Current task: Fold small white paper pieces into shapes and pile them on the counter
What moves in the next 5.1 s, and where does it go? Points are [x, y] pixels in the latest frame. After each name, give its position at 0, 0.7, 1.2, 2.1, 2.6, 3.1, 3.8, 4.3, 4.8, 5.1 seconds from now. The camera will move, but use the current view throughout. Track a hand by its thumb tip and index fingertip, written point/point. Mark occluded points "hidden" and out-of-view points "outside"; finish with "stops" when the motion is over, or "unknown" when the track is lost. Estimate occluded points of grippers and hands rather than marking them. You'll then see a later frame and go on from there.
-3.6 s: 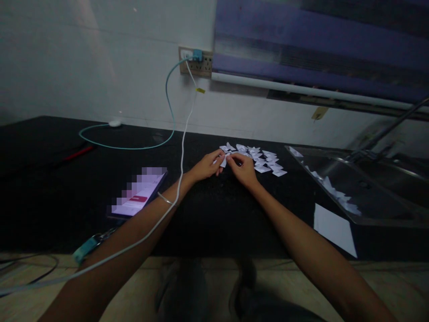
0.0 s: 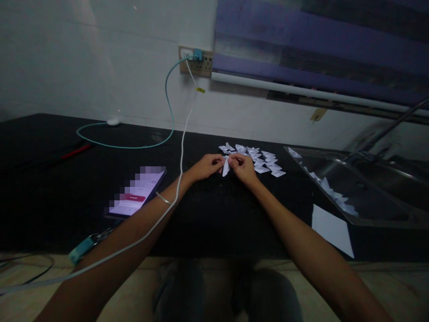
small white folded paper boat: [226, 166] [223, 167] [225, 161] [222, 162] [222, 164] [222, 164] [221, 156] [223, 154] [224, 157] [224, 157]
left hand: [226, 163]/[222, 169] [222, 168]/[224, 170] [222, 165]/[221, 167] [223, 161]/[223, 169] [228, 165]/[223, 175] [224, 159]/[220, 167] [226, 159]/[217, 170] [224, 157]/[221, 148] [226, 155]/[221, 157] [224, 156]/[225, 150]
right hand: [228, 159]/[226, 162] [222, 160]/[223, 161] [227, 164]/[227, 162] [224, 163]/[222, 159] [223, 161]/[224, 161] [224, 160]/[225, 162] [225, 159]/[225, 153] [226, 157]/[226, 155] [227, 155]/[228, 156] [226, 156]/[229, 153]

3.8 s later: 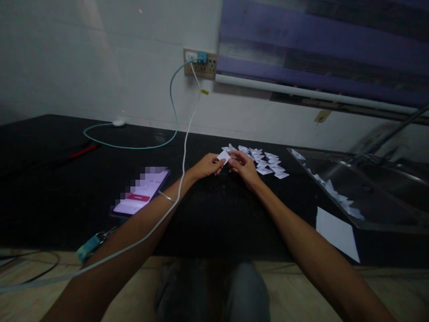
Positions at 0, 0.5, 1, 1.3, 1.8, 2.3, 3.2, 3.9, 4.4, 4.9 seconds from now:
left hand: [230, 160]/[220, 171] [227, 158]/[225, 149] [229, 156]/[224, 158] [227, 157]/[228, 152] [225, 155]/[225, 154] stops

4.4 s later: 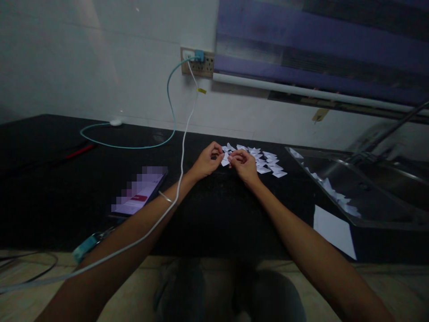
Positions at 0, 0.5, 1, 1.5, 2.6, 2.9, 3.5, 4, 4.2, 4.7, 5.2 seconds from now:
left hand: [224, 155]/[221, 153] [226, 156]/[223, 156] [224, 155]/[224, 154] [205, 159]/[190, 153] [223, 160]/[223, 156] [221, 157]/[219, 156] [219, 155]/[218, 154] [218, 154]/[218, 151] [218, 154]/[217, 152] [220, 155]/[217, 154] [222, 156]/[221, 153]

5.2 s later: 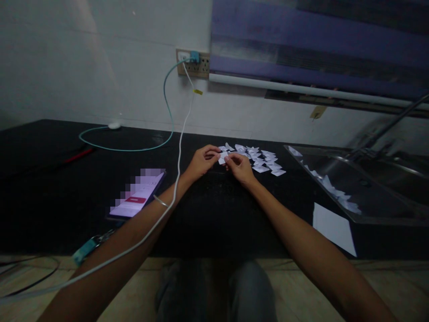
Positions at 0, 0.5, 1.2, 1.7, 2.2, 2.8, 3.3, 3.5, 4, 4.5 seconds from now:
left hand: [220, 156]/[219, 153] [220, 153]/[219, 160] [220, 158]/[221, 154] [220, 155]/[220, 156] [226, 158]/[219, 172] [225, 157]/[218, 172] [221, 152]/[220, 171] [220, 150]/[219, 171] [224, 151]/[220, 172] [224, 152]/[223, 172]
right hand: [223, 157]/[223, 163] [224, 158]/[220, 155] [223, 159]/[224, 154] [225, 158]/[225, 155] [224, 159]/[224, 151] [223, 157]/[223, 161] [223, 157]/[224, 159] [222, 158]/[222, 159] [222, 164]/[218, 158] [222, 163]/[218, 157]

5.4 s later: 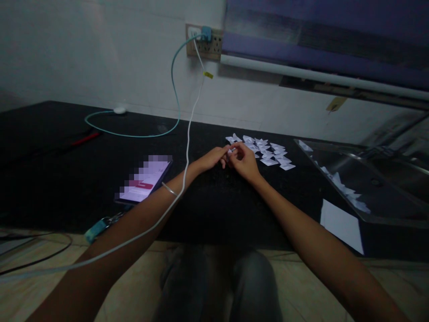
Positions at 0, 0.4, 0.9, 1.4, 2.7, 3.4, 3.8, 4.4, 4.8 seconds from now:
left hand: [231, 144]/[231, 163] [230, 145]/[233, 157] [233, 150]/[231, 161] [235, 152]/[232, 161] [235, 155]/[230, 169] [231, 151]/[227, 159] [230, 147]/[226, 153] [225, 141]/[223, 147] [224, 141]/[222, 147]
right hand: [228, 153]/[229, 150] [230, 153]/[227, 149] [231, 156]/[229, 152] [234, 154]/[231, 152] [228, 152]/[230, 157] [230, 152]/[232, 158] [233, 149]/[233, 151] [234, 145]/[234, 144] [227, 150]/[228, 156]

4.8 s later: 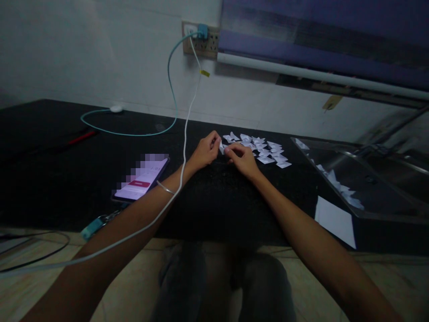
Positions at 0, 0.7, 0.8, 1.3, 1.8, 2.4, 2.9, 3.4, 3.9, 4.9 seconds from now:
left hand: [221, 139]/[219, 145] [228, 145]/[223, 149] [229, 145]/[223, 153] [228, 148]/[226, 157] [227, 147]/[226, 156] [228, 141]/[224, 158] [229, 149]/[227, 155] [224, 154]/[223, 156] [223, 151]/[223, 154] [221, 150]/[222, 152]
right hand: [224, 148]/[225, 154] [229, 147]/[228, 152] [229, 146]/[228, 152] [226, 150]/[228, 155] [227, 148]/[228, 155] [226, 153]/[225, 155] [227, 155]/[225, 156] [228, 155]/[227, 155] [224, 157]/[222, 159] [242, 168]/[240, 162]

